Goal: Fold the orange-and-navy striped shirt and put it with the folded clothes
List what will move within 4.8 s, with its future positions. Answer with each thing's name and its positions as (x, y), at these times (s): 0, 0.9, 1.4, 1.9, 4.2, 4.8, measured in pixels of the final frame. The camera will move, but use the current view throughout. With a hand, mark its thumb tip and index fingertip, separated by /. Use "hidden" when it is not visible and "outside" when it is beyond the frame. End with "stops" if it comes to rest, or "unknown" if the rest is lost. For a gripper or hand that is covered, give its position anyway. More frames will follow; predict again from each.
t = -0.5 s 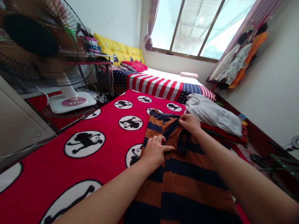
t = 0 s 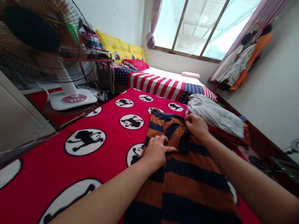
orange-and-navy striped shirt: (180, 168) (180, 170) (181, 172) (181, 174) (169, 189) (167, 158)
left hand: (167, 150)/(177, 150) (167, 149)/(176, 149) (169, 148)/(172, 141) (169, 149)/(172, 142) (167, 125)/(163, 121) (172, 128)/(166, 126)
right hand: (187, 122)/(185, 120) (185, 129)/(189, 128) (200, 143)/(200, 140) (219, 148)/(224, 150) outside (189, 121)/(187, 121)

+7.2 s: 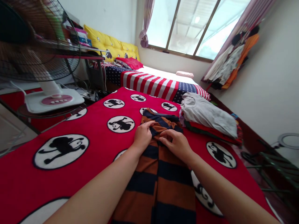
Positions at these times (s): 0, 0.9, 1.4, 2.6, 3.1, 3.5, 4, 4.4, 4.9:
orange-and-navy striped shirt: (159, 162) (158, 163) (158, 164) (158, 164) (159, 165) (158, 165) (159, 161) (159, 160) (157, 181)
left hand: (148, 127)/(156, 122) (158, 134)/(152, 133) (152, 123)/(151, 126) (153, 130)/(156, 124) (150, 131)/(148, 136) (149, 126)/(145, 129) (159, 138)/(161, 134) (154, 133)/(153, 124) (154, 132)/(150, 121)
right hand: (161, 139)/(161, 138) (159, 147)/(162, 144) (162, 147)/(162, 147) (162, 146)/(162, 147) (162, 147)/(161, 149) (166, 139)/(167, 145) (169, 119)/(171, 114) (169, 120)/(172, 114) (178, 184)/(171, 165)

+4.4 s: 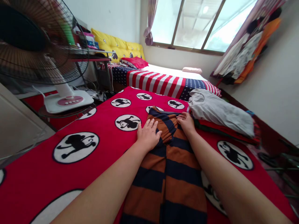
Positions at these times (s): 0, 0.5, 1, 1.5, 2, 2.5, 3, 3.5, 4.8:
orange-and-navy striped shirt: (166, 159) (165, 179) (166, 199) (169, 177) (171, 161) (168, 165) (173, 171) (170, 187) (164, 179)
left hand: (161, 131)/(159, 122) (160, 131)/(156, 119) outside unknown
right hand: (176, 118)/(179, 111) (187, 183)/(179, 163) outside unknown

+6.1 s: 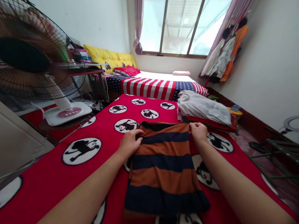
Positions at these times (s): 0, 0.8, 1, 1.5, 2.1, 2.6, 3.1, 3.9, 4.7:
orange-and-navy striped shirt: (164, 163) (162, 163) (162, 164) (162, 170) (159, 166) (161, 167) (157, 163) (163, 165) (159, 163)
left hand: (141, 138)/(144, 133) outside/(149, 214) (132, 212)/(137, 219) outside (145, 132)/(143, 130) (144, 133)/(144, 131) (138, 127)/(139, 131) (141, 130)/(138, 122) (154, 213)/(151, 160)
right hand: (189, 124)/(189, 126) (201, 210)/(198, 203) (207, 205)/(215, 209) (214, 223)/outside (170, 129)/(168, 126) (148, 123)/(150, 128) (139, 110)/(144, 115) (181, 129)/(183, 129) (169, 160)/(170, 140)

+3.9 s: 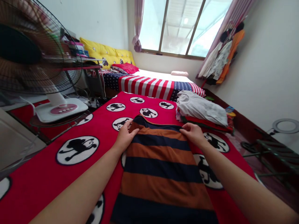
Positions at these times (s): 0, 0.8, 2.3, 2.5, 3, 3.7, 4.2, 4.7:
orange-and-navy striped shirt: (161, 165) (158, 163) (158, 163) (158, 163) (158, 163) (159, 164) (158, 127) (184, 169)
left hand: (141, 129)/(137, 121) (154, 213)/(150, 160) (154, 136)/(158, 127) (147, 135)/(145, 127) (141, 132)/(139, 123) (141, 133)/(139, 124) (118, 115)/(131, 118) (116, 115)/(128, 118)
right hand: (180, 129)/(182, 129) (169, 160)/(170, 140) (163, 133)/(166, 123) (166, 140)/(169, 130) (166, 156)/(166, 140) (164, 211)/(145, 193) (154, 86)/(148, 90) (223, 154)/(218, 154)

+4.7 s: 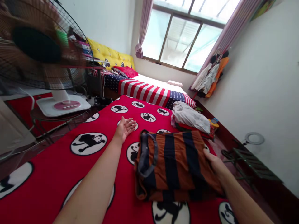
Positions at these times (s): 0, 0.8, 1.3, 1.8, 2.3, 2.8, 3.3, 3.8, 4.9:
orange-and-navy striped shirt: (175, 165) (171, 166) (170, 166) (168, 166) (170, 170) (168, 168) (167, 167) (168, 167) (172, 170)
left hand: (124, 116)/(133, 119) (165, 189)/(167, 190) (155, 219)/(155, 222) (150, 194)/(152, 196) (174, 166)/(173, 147) (162, 139)/(159, 136) (154, 136)/(152, 135) (175, 164)/(175, 148) (174, 175)/(175, 150)
right hand: (205, 153)/(201, 154) (194, 169)/(194, 168) (195, 166)/(196, 169) (205, 194)/(207, 200) (181, 150)/(179, 141) (179, 140)/(177, 139) (180, 137)/(179, 139) (179, 141)/(178, 142) (182, 144)/(188, 138)

